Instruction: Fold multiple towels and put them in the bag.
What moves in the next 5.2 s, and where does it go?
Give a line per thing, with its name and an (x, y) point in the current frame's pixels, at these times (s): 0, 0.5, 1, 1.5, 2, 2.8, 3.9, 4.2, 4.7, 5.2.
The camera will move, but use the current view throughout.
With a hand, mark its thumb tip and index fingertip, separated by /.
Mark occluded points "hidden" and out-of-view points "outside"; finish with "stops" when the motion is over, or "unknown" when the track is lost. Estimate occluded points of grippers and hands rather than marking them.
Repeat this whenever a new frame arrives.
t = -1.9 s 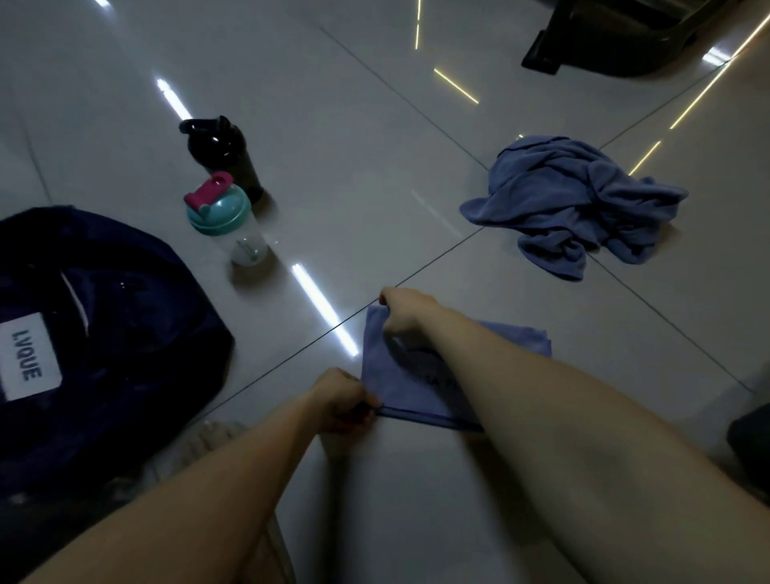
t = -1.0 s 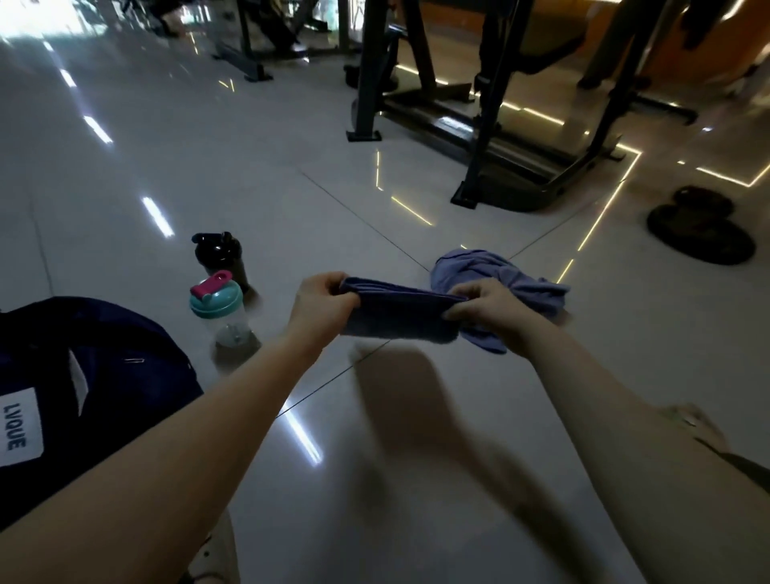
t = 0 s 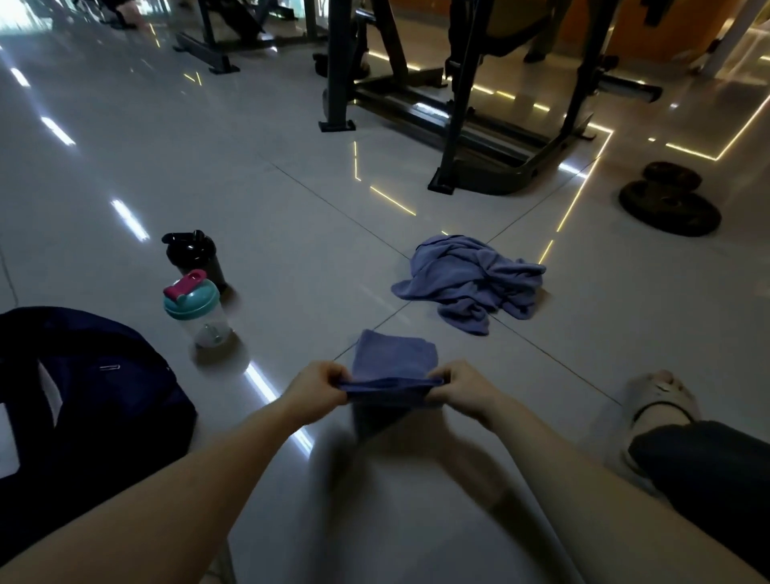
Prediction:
blue towel: (392, 373) (399, 437) (401, 431) (401, 431) (404, 426) (404, 455) (393, 433) (390, 432) (393, 435) (401, 434)
left hand: (344, 400)/(349, 395) (350, 428)/(357, 427) (365, 392)/(365, 394) (366, 385)/(358, 390) (396, 421)/(388, 388) (383, 440)/(382, 412) (366, 449)/(366, 436) (360, 430)/(363, 432) (358, 412)/(344, 425) (394, 460)/(391, 410)
right hand: (434, 402)/(437, 399) (439, 438)/(439, 430) (438, 406)/(438, 408) (434, 403)/(442, 406) (424, 448)/(415, 425) (420, 441)/(414, 422) (422, 448)/(426, 445) (416, 427)/(426, 433) (419, 416)/(433, 424) (426, 417)/(435, 409)

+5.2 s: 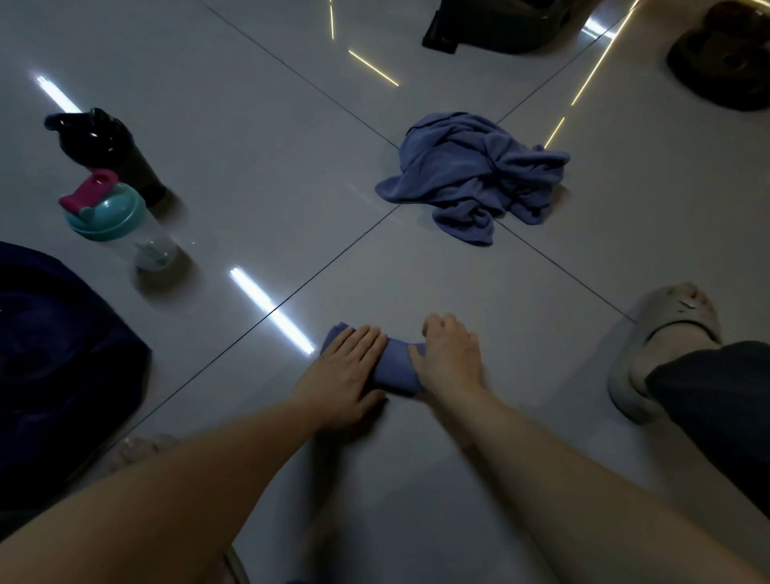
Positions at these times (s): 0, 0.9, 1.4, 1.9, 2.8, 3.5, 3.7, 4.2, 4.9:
blue towel: (390, 364) (397, 329) (379, 210) (147, 91) outside outside outside (0, 353) outside
navy duffel bag: (63, 361) (63, 361) (63, 361) (63, 361) (63, 361) (63, 361) outside outside outside
left hand: (382, 393)/(377, 338) (386, 371)/(380, 351) (390, 275)/(403, 264) (204, 188)/(216, 191) outside outside outside outside outside
right hand: (418, 344)/(428, 335) (428, 292)/(440, 299) (413, 45)/(415, 130) outside/(128, 31) outside outside outside (19, 337)/(36, 331) outside

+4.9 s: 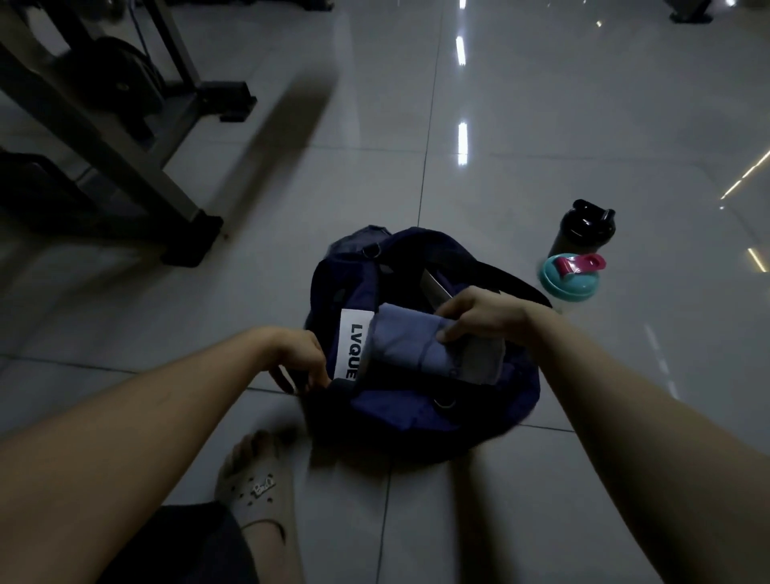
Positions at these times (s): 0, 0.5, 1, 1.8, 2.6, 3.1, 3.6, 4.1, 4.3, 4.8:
blue towel: (423, 344) (356, 367) (339, 364) (361, 354) (364, 355) (360, 359) (360, 357) (381, 355) (379, 351) (378, 361)
navy duffel bag: (419, 343) (398, 343) (391, 342) (400, 340) (401, 340) (401, 348) (398, 350) stops
left hand: (322, 383)/(319, 385) (292, 376)/(285, 378) (291, 378)/(286, 375) (308, 341)/(299, 343) (325, 343)/(307, 326) (326, 363)/(288, 348) (322, 364)/(304, 358) (334, 323)/(331, 342) (350, 350)/(345, 343) (354, 390)/(346, 343)
right hand: (443, 337)/(432, 332) (375, 352)/(370, 358) (362, 350)/(356, 350) (328, 385)/(336, 356) (335, 369)/(337, 359) (334, 369)/(339, 360) (338, 370)/(341, 361) (336, 364)/(342, 358) (350, 351)/(343, 358) (390, 382)/(388, 388)

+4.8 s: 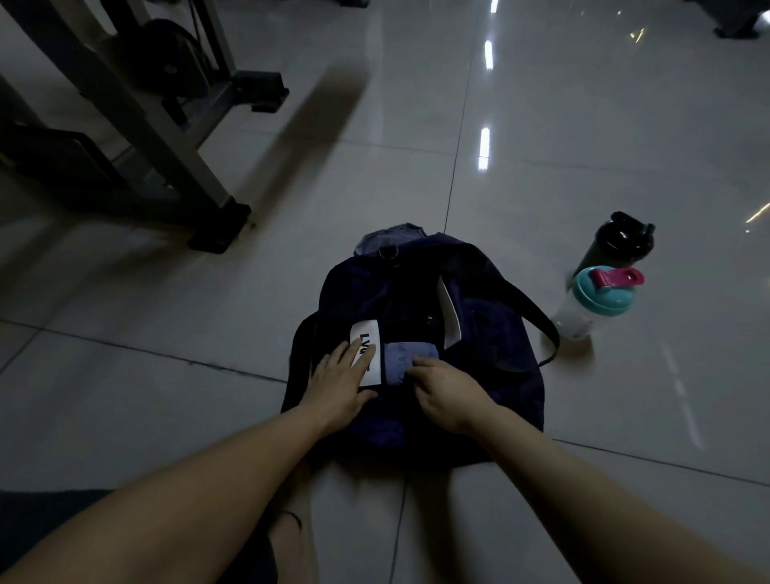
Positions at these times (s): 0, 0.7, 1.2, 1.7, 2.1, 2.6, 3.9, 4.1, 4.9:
blue towel: (408, 361) (438, 291) (438, 291) (438, 291) (438, 291) (438, 291) hidden hidden hidden
navy duffel bag: (419, 349) (420, 350) (430, 346) (435, 326) (439, 307) (442, 323) hidden hidden hidden
left hand: (376, 388)/(371, 340) (366, 328)/(345, 319) (360, 304)/(359, 304) (383, 228)/(386, 233) (413, 184)/(421, 189) (442, 213)/(441, 214) outside outside unknown
right hand: (415, 383)/(411, 389) (486, 334)/(497, 343) (473, 304)/(484, 298) (467, 313)/(488, 315) (498, 306)/(494, 316) (527, 323)/(532, 330) outside outside unknown

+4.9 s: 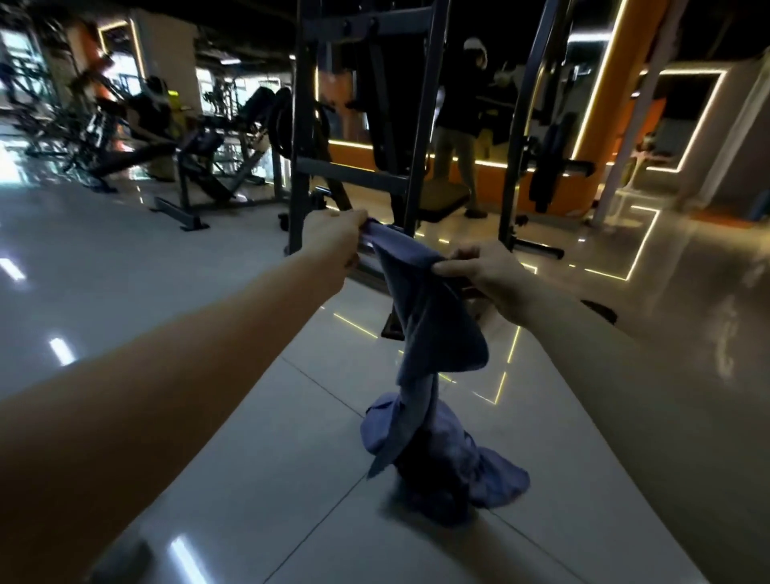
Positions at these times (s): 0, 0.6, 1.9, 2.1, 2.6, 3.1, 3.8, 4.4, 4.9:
blue towel: (427, 343) (344, 375) (299, 386) (309, 391) (313, 385) (306, 372) (290, 342) outside outside
left hand: (365, 212)/(361, 223) (299, 223)/(300, 221) (233, 223)/(229, 238) (232, 247)/(233, 246) (247, 260)/(247, 263) (224, 253)/(219, 250) (186, 232)/(185, 246) (143, 508)/(151, 511) (178, 580)/(196, 581)
right hand: (434, 269)/(438, 273) (350, 291)/(349, 292) (384, 282)/(380, 279) (398, 262)/(398, 263) (415, 267)/(407, 265) (402, 253)/(396, 245) (419, 266)/(414, 265) (442, 467)/(430, 466) (434, 550)/(440, 549)

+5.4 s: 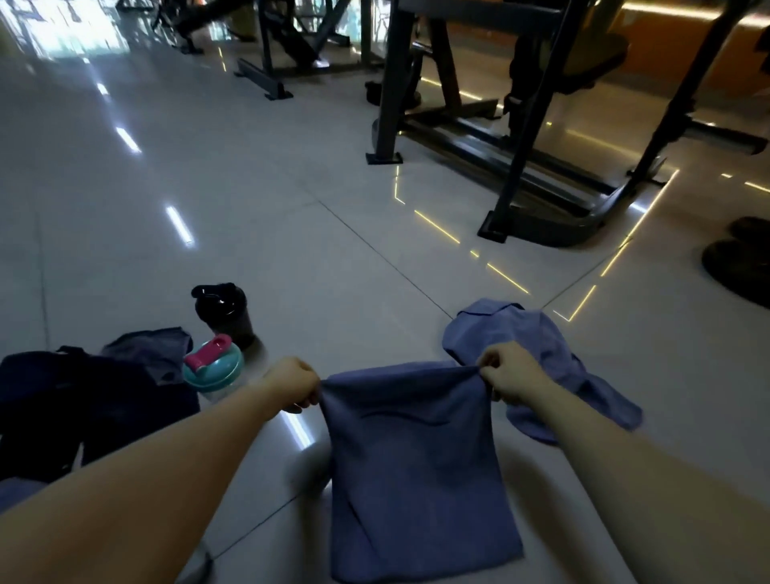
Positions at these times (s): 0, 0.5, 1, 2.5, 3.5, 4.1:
blue towel: (415, 470) (405, 444) (407, 453) (517, 333) (453, 342) (421, 311)
left hand: (308, 391)/(317, 395) (324, 377)/(332, 373) (335, 370)/(334, 370) (460, 198)/(459, 183) (408, 222)/(431, 220) (371, 215)/(400, 210)
right hand: (495, 377)/(490, 386) (453, 357)/(448, 360) (443, 366)/(444, 364) (470, 188)/(477, 179) (434, 209)/(438, 207) (482, 227)/(466, 212)

